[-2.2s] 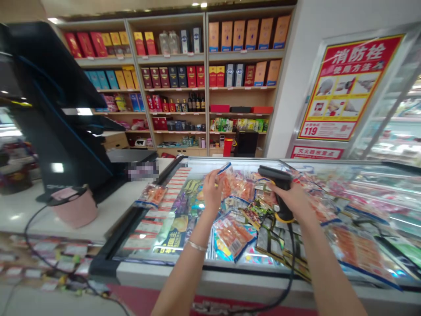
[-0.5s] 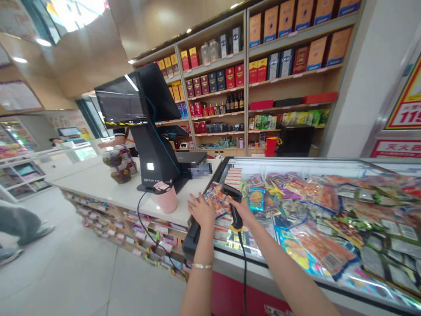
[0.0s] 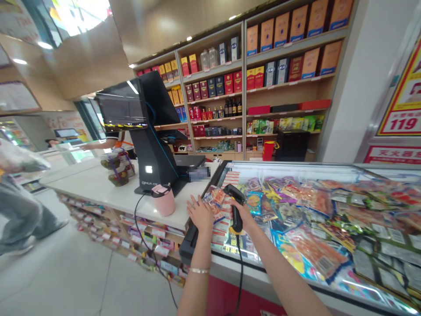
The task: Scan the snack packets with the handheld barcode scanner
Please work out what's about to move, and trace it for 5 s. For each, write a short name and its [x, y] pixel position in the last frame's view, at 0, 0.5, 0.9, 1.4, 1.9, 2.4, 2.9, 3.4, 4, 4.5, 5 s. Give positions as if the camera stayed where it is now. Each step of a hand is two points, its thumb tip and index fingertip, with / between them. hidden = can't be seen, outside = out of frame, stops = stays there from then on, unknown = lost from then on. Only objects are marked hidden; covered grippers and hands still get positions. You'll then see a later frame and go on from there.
black handheld barcode scanner: [236, 201] [314, 187] [408, 215] [380, 221] [371, 220] [370, 219] [375, 221] [403, 222] [253, 196] [230, 204] [230, 204]
blue-edged orange snack packet: [210, 208] [212, 217] stops
blue-edged orange snack packet: [317, 198] [314, 198] [312, 198] [310, 195] [305, 191] [306, 189] [310, 181] [300, 175] [214, 195] [204, 204] [205, 205]
left hand: [204, 202]/[199, 195] [242, 188]/[232, 177] [308, 200]/[297, 185] [304, 204]/[296, 193] [302, 197]/[298, 195] [315, 201]/[305, 202] [312, 194]/[304, 198] [302, 191]/[297, 195] [210, 207]/[209, 211] [194, 217]/[188, 212] [194, 217]/[188, 213]
right hand: [230, 200]/[232, 206] [299, 188]/[302, 193] [380, 208]/[390, 217] [364, 216]/[376, 229] [358, 220]/[370, 229] [358, 220]/[369, 228] [362, 222]/[369, 228] [374, 215]/[387, 225] [245, 194]/[249, 202] [225, 203]/[226, 210] [226, 204]/[227, 211]

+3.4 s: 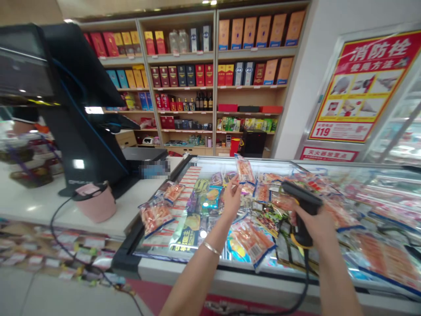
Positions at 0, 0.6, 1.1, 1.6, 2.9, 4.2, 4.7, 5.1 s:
black handheld barcode scanner: [303, 205] [197, 193] [179, 203] [180, 202] [280, 183] hidden [276, 186] [266, 188]
blue-edged orange snack packet: [245, 170] [158, 195] [147, 206] stops
blue-edged orange snack packet: hidden hidden hidden hidden [245, 185] [241, 178] [238, 178] [231, 176]
left hand: [243, 185]/[239, 189] [151, 208]/[151, 213] [132, 222]/[126, 217] [132, 222]/[128, 217] [254, 196]/[251, 182] [234, 175]/[239, 178] [230, 173]/[234, 175] [222, 173]/[227, 175]
right hand: [288, 202]/[295, 208] [188, 191]/[193, 199] [174, 202]/[175, 209] [174, 203]/[176, 209] [271, 182]/[277, 187] unknown

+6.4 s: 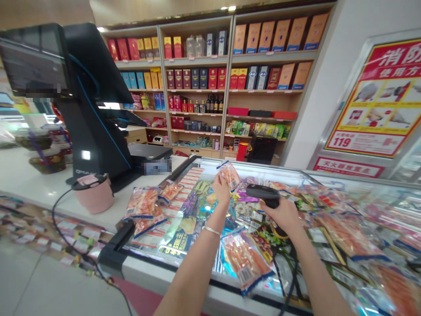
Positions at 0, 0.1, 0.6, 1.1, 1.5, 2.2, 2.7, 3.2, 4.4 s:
black handheld barcode scanner: [266, 197] [265, 197] [265, 196] [266, 195] [265, 195] [238, 181] [196, 191] [195, 194] [200, 192]
blue-edged orange snack packet: [229, 176] [230, 175] [232, 176] [231, 174] [231, 174] [182, 169] [155, 168] [163, 182] [166, 180]
left hand: [220, 175]/[224, 173] [222, 175]/[224, 171] [223, 175]/[225, 173] [223, 174]/[224, 169] [223, 173]/[224, 169] [170, 168]/[177, 166] [169, 177]/[162, 166] [175, 184]/[170, 176] [174, 184]/[171, 175]
right hand: [261, 202]/[267, 203] [261, 202]/[267, 203] [262, 202]/[268, 204] [265, 201]/[274, 198] [266, 201]/[274, 198] [224, 181]/[231, 189] [188, 191]/[191, 198] [189, 193]/[191, 200] [194, 191]/[195, 197]

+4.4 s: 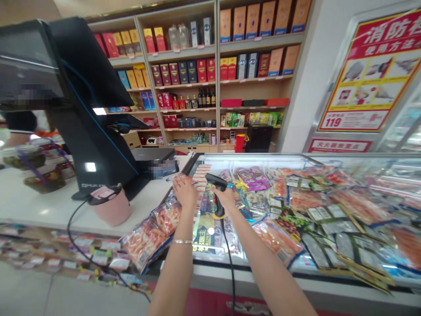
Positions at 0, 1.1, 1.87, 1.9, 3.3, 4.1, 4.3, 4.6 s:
black handheld barcode scanner: [217, 188] [317, 180] [305, 180] [303, 180] [312, 178] [210, 197] stops
blue-edged orange snack packet: [180, 181] [190, 183] stops
small green and white snack packet: hidden [260, 197] [254, 177] [254, 177] [240, 170] [191, 204] stops
left hand: [189, 184]/[183, 176] [277, 206]/[265, 201] [256, 186]/[249, 170] [256, 186]/[249, 170] [244, 182]/[233, 164] [190, 216]/[189, 201] stops
right hand: [211, 187]/[214, 193] [306, 179]/[311, 186] [298, 184]/[305, 190] [297, 184]/[305, 190] [304, 184]/[313, 190] [203, 197]/[207, 203] stops

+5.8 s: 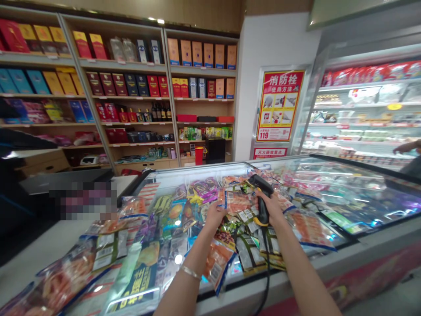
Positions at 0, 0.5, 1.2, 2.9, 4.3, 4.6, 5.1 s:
black handheld barcode scanner: [262, 191] [267, 193] [250, 197] [209, 191] [149, 207] [205, 180] [249, 183]
blue-edged orange snack packet: [236, 202] [225, 192] [219, 195] [73, 222] [93, 232] [91, 243] [91, 243]
left hand: [227, 210]/[224, 203] [207, 192]/[205, 187] [206, 193]/[205, 185] [75, 233]/[84, 216] [95, 224]/[95, 214] [155, 201]/[152, 191] [221, 198]/[219, 187]
right hand: [255, 190]/[258, 196] [257, 194]/[262, 199] [248, 204]/[251, 203] [191, 197]/[202, 201] [140, 209]/[146, 216] [199, 181]/[203, 188] [242, 181]/[246, 186]

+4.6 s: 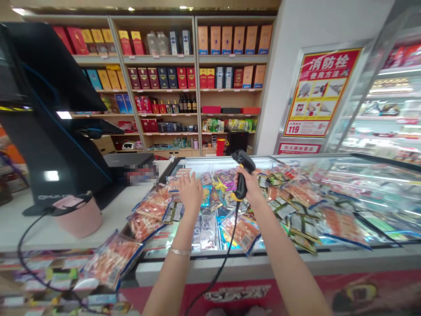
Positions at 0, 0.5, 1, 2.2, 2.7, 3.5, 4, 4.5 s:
black handheld barcode scanner: [243, 167] [280, 174] [278, 176] [277, 176] [276, 175] [260, 176] [263, 177] [277, 173]
small green and white snack packet: hidden hidden [257, 196] [259, 197] [232, 180] [233, 166] [233, 165] [218, 157]
left hand: [198, 181]/[194, 173] [251, 186]/[248, 176] [253, 187]/[250, 184] [254, 187]/[255, 191] [238, 179]/[240, 179] [235, 175]/[229, 167] [235, 175]/[229, 166] [218, 169]/[214, 163]
right hand: [237, 167]/[239, 173] [273, 172]/[277, 177] [271, 175]/[276, 180] [271, 175]/[273, 180] [268, 174]/[272, 179] [258, 181]/[264, 182] [260, 181]/[265, 181] [266, 172]/[270, 176]

